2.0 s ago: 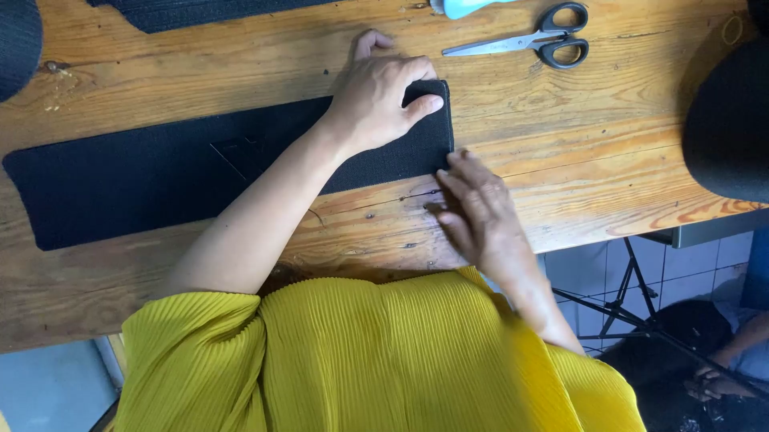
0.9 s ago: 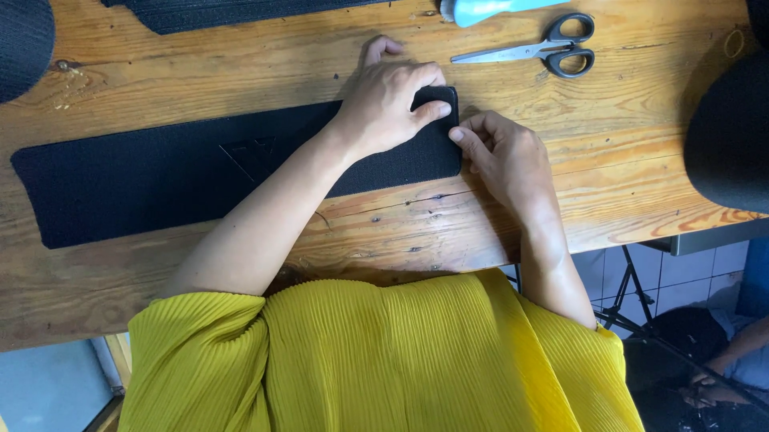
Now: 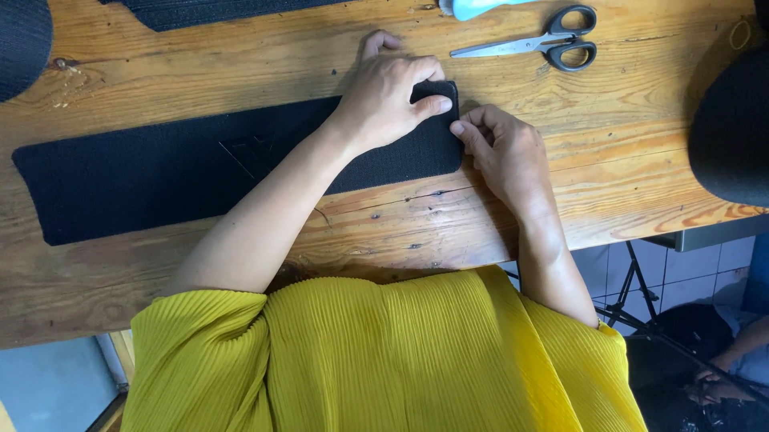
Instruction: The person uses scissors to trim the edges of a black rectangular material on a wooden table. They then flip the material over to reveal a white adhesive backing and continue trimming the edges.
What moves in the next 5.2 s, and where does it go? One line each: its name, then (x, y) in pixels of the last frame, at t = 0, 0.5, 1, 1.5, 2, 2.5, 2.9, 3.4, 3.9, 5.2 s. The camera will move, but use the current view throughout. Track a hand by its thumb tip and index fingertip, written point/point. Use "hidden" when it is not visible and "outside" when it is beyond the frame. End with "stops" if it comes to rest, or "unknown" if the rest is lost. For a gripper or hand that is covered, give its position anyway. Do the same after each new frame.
black-handled scissors: (541, 43) (541, 43) (538, 54) (561, 106) (496, 198) (481, 199) (477, 198) stops
right hand: (455, 126)/(464, 134) (581, 69)/(578, 56) (570, 82)/(582, 54) (562, 145)/(564, 141) (495, 234)/(482, 223) (481, 226)/(475, 234) (480, 221)/(470, 232) (475, 221)/(467, 230) (473, 220)/(462, 227) (466, 227)/(470, 235)

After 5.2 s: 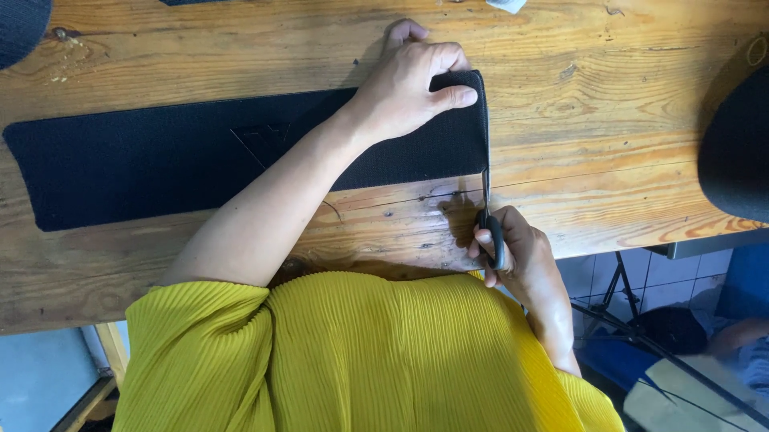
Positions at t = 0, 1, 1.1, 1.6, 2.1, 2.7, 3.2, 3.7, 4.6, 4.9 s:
black-handled scissors: (487, 198) (487, 196) (486, 196) (486, 195) (486, 190) (487, 190) (486, 191) (486, 188) (486, 185) (487, 178)
left hand: (479, 98)/(467, 81) (479, 98)/(465, 81) (480, 98)/(459, 88) (478, 105)/(476, 76) (479, 100)/(475, 62) (478, 102)/(473, 58) (479, 89)/(481, 77) (476, 88)/(433, 98) stops
right hand: (480, 230)/(482, 237) (480, 227)/(484, 237) (481, 227)/(483, 239) (475, 237)/(481, 238) (472, 226)/(482, 230) (472, 224)/(485, 231) (482, 235)/(485, 232) (469, 226)/(485, 227) (469, 222)/(490, 226) (470, 215)/(488, 217)

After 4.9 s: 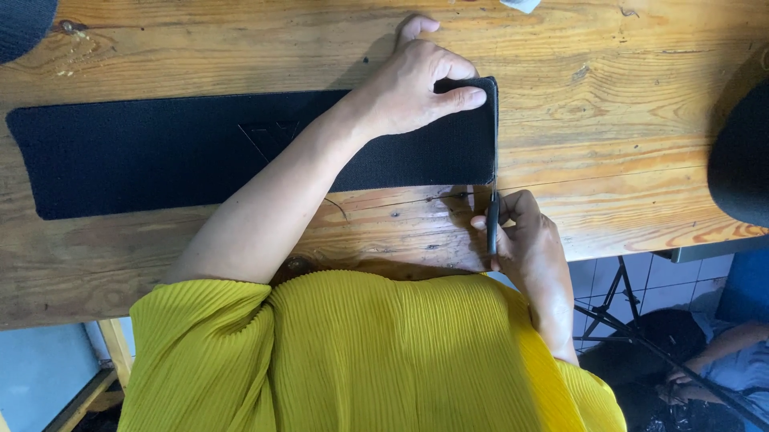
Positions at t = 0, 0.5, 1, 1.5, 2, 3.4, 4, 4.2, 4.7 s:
black-handled scissors: (495, 180) (493, 178) (495, 169) (495, 166) (496, 159) (495, 149) (493, 148) (494, 149) (495, 137)
right hand: (478, 217)/(496, 220) (473, 216)/(498, 219) (476, 212)/(499, 209) (472, 208)/(501, 209) (479, 203)/(503, 196) (472, 193)/(501, 187) (468, 193)/(503, 190) (469, 194)/(501, 190) (468, 184)/(502, 175)

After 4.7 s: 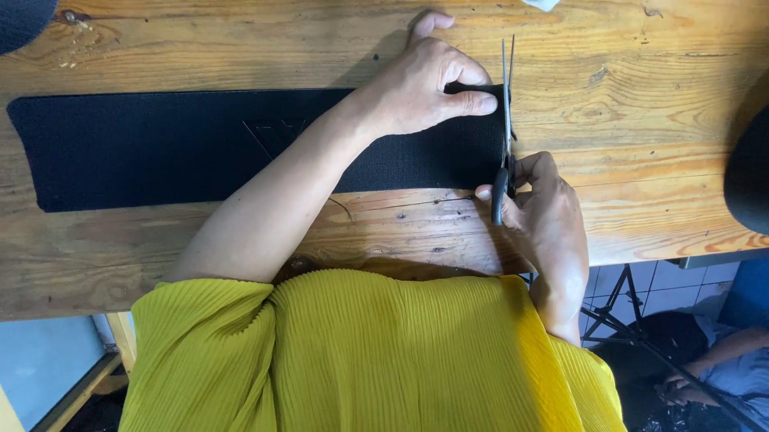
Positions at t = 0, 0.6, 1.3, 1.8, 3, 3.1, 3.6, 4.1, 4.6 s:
black-handled scissors: (507, 140) (507, 141) (508, 132) (508, 135) (520, 171) (514, 171) (508, 159) (508, 150) (520, 186)
left hand: (499, 105)/(444, 94) (500, 105)/(443, 94) (501, 105)/(443, 99) (499, 106)/(444, 95) (501, 102)/(445, 97) (501, 102)/(446, 95) (499, 102)/(447, 93) (499, 102)/(444, 93) (504, 97)/(456, 105)
right hand: (477, 188)/(513, 179) (479, 190)/(514, 185) (479, 186)/(516, 175) (472, 188)/(512, 181) (504, 223)/(513, 209) (494, 217)/(511, 209) (494, 210)/(506, 201) (476, 203)/(518, 197) (504, 230)/(509, 216)

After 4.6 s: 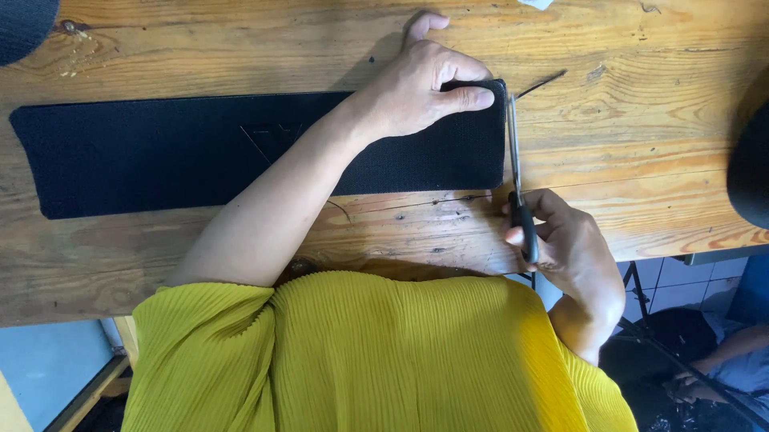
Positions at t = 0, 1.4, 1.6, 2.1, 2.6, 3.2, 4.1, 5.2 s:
black-handled scissors: (518, 186) (507, 157) (506, 157) (505, 150) (504, 142) (506, 134) (517, 132) (511, 136)
left hand: (500, 97)/(452, 106) (497, 96)/(443, 95) (497, 95)/(443, 94) (495, 95)/(442, 92) (495, 99)/(442, 95) (495, 100)/(441, 92) (499, 102)/(445, 102) (495, 98)/(441, 94)
right hand: (502, 230)/(508, 215) (483, 205)/(507, 203) (480, 203)/(506, 204) (477, 198)/(507, 199) (478, 191)/(509, 190) (476, 184)/(511, 182) (491, 177)/(514, 178) (487, 192)/(517, 175)

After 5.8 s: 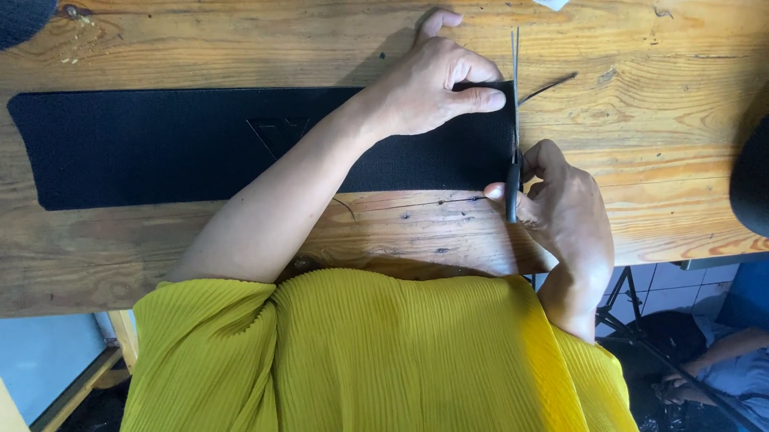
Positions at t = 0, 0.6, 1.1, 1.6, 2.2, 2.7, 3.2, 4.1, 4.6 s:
black-handled scissors: (517, 136) (516, 134) (518, 129) (535, 157) (533, 129) (528, 134) (523, 130) (519, 131) (554, 127)
left hand: (508, 101)/(453, 94) (508, 101)/(455, 92) (507, 100)/(454, 93) (510, 103)/(459, 103) (509, 102)/(457, 99) (509, 102)/(455, 97) (509, 101)/(467, 106) (508, 98)/(456, 90) (510, 105)/(456, 101)
right hand: (487, 188)/(527, 181) (485, 183)/(530, 179) (486, 179)/(527, 179) (521, 204)/(538, 186) (515, 177)/(550, 161) (514, 178)/(543, 166) (502, 183)/(539, 168) (500, 180)/(528, 177) (535, 182)/(553, 158)

